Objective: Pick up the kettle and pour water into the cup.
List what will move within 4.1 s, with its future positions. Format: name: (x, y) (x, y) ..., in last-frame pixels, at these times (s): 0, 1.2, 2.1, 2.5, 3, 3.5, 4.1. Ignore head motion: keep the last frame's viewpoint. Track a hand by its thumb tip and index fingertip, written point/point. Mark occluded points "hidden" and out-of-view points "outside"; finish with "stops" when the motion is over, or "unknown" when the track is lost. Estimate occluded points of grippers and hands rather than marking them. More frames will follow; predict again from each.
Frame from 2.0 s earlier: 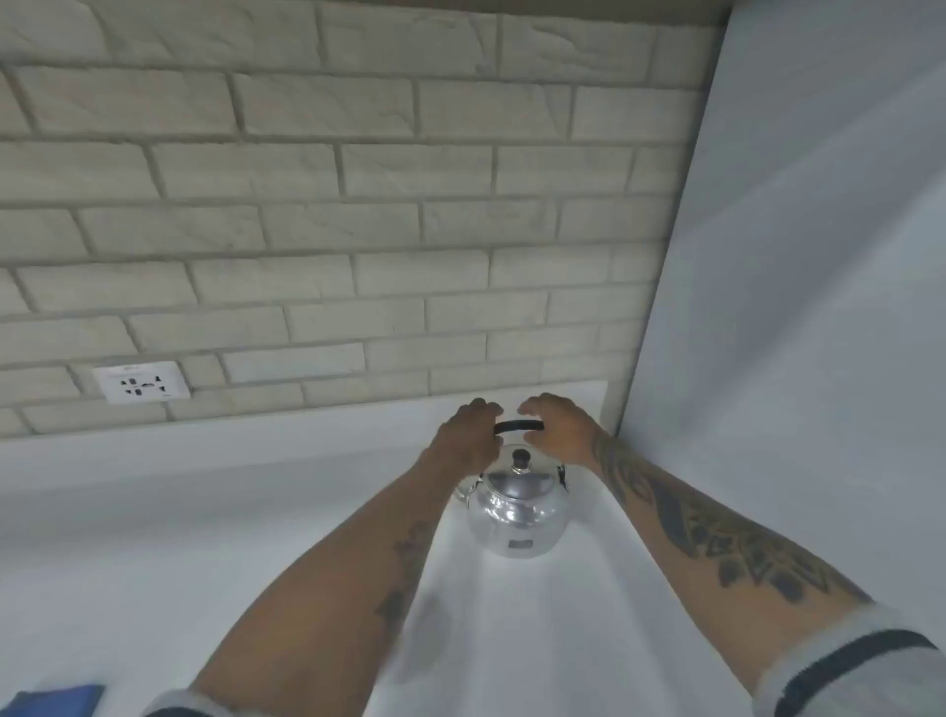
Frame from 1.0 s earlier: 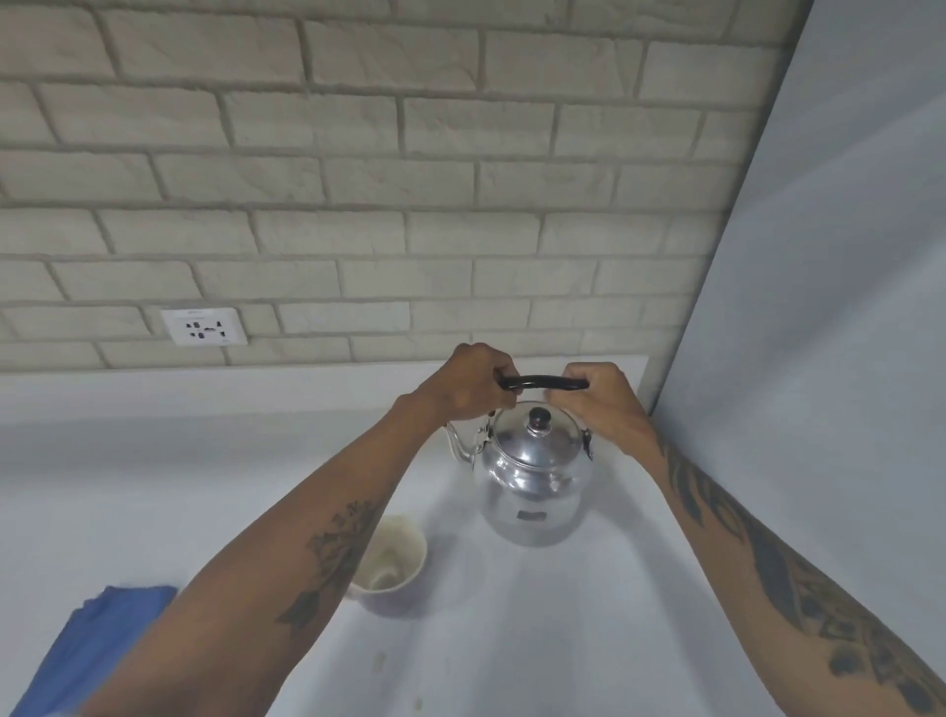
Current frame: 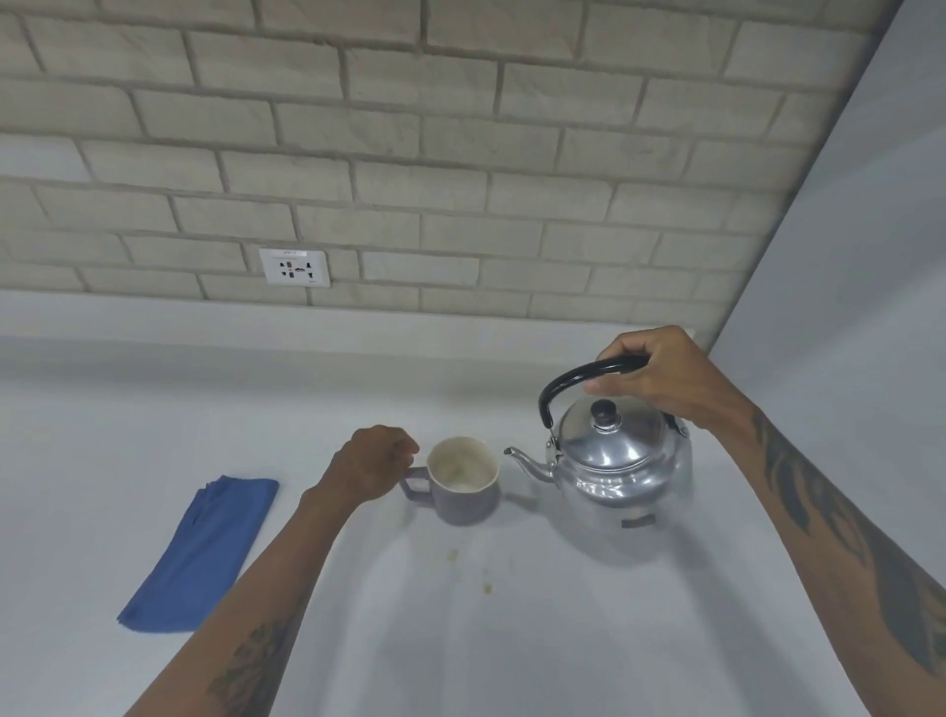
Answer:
silver kettle with black handle: (616, 463) (604, 430) (606, 422) (610, 421) (616, 418) (616, 416) (602, 453)
left hand: (401, 459)/(419, 459) (422, 472)/(413, 476) (413, 470)/(412, 474) (412, 469)/(412, 476) (412, 470)/(412, 479) (408, 473)/(409, 481) (406, 470)/(411, 469)
right hand: (584, 389)/(596, 378) (523, 366)/(528, 359) (519, 360)/(524, 356) (520, 362)/(526, 355) (522, 361)/(532, 354) (519, 361)/(529, 354) (569, 381)/(568, 372)

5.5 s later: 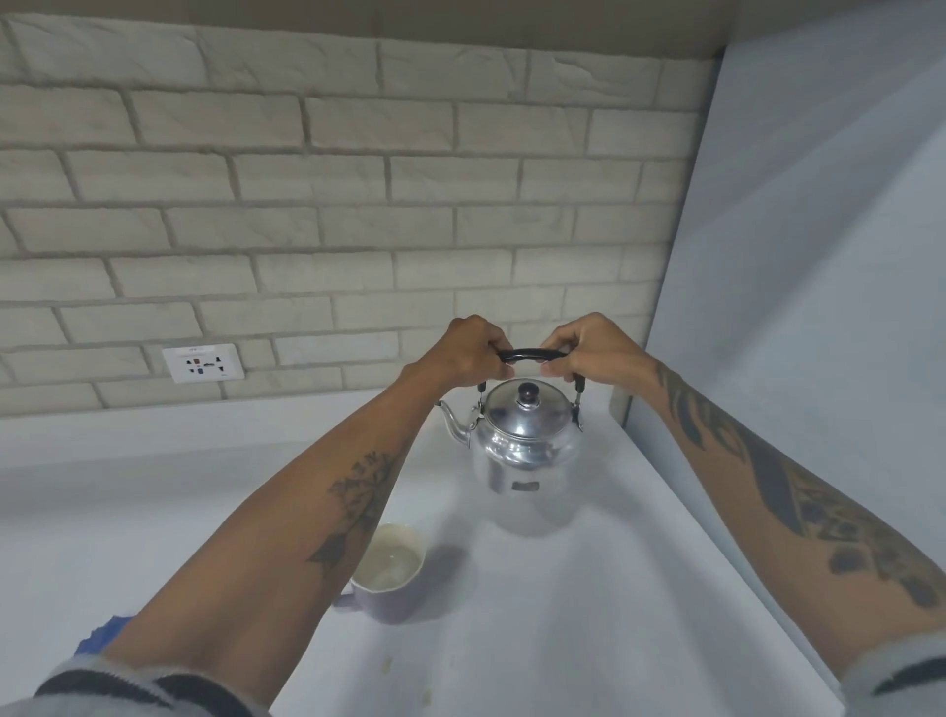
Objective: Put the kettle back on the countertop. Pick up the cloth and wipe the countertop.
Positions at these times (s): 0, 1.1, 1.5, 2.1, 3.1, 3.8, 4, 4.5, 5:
silver kettle with black handle: (526, 441) (513, 449) (510, 453) stops
folded blue cloth: (100, 636) (100, 636) (100, 636) (100, 636) (132, 700) (154, 676) (244, 656) (536, 667) (526, 665)
left hand: (511, 373)/(511, 362) (493, 396)/(501, 389) (490, 400)/(500, 391) (381, 420)/(376, 389) outside outside outside outside outside/(271, 699)
right hand: (546, 373)/(542, 364) (531, 396)/(525, 389) (531, 399)/(519, 394) (434, 412)/(426, 377) (126, 645)/(140, 618) (144, 616)/(137, 619) (227, 601)/(212, 604) (536, 602)/(527, 602) (518, 676)/(528, 654)

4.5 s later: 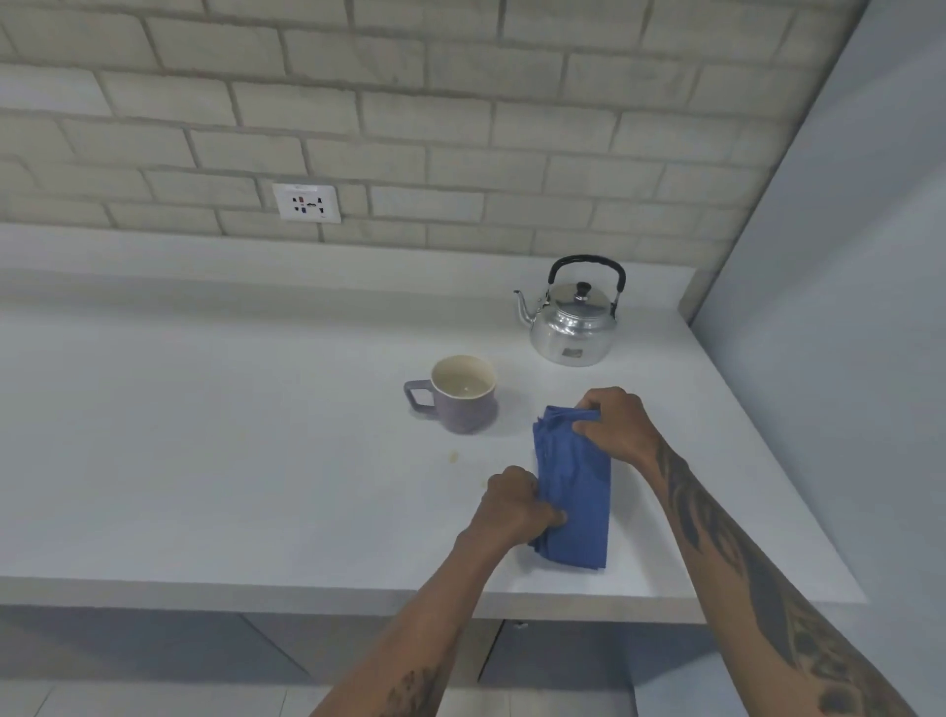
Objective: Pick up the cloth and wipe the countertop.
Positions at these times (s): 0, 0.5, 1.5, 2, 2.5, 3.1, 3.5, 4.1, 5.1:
folded blue cloth: (573, 486) (561, 491) (496, 482) (386, 508) (539, 437) (578, 462) (433, 513) (420, 518) (289, 451)
left hand: (563, 516)/(540, 513) (361, 476)/(371, 456) (318, 481)/(334, 456) (305, 499)/(313, 456) (301, 494)/(315, 448) (301, 490)/(314, 446) (306, 482)/(317, 446) (417, 531)/(371, 505) (269, 487)/(236, 479)
right hand: (587, 429)/(580, 429) (560, 484)/(568, 476) (470, 472)/(504, 463) (366, 493)/(387, 480) (518, 423)/(539, 400) (554, 443)/(581, 450) (408, 486)/(438, 493) (437, 461)/(433, 446) (310, 381)/(305, 384)

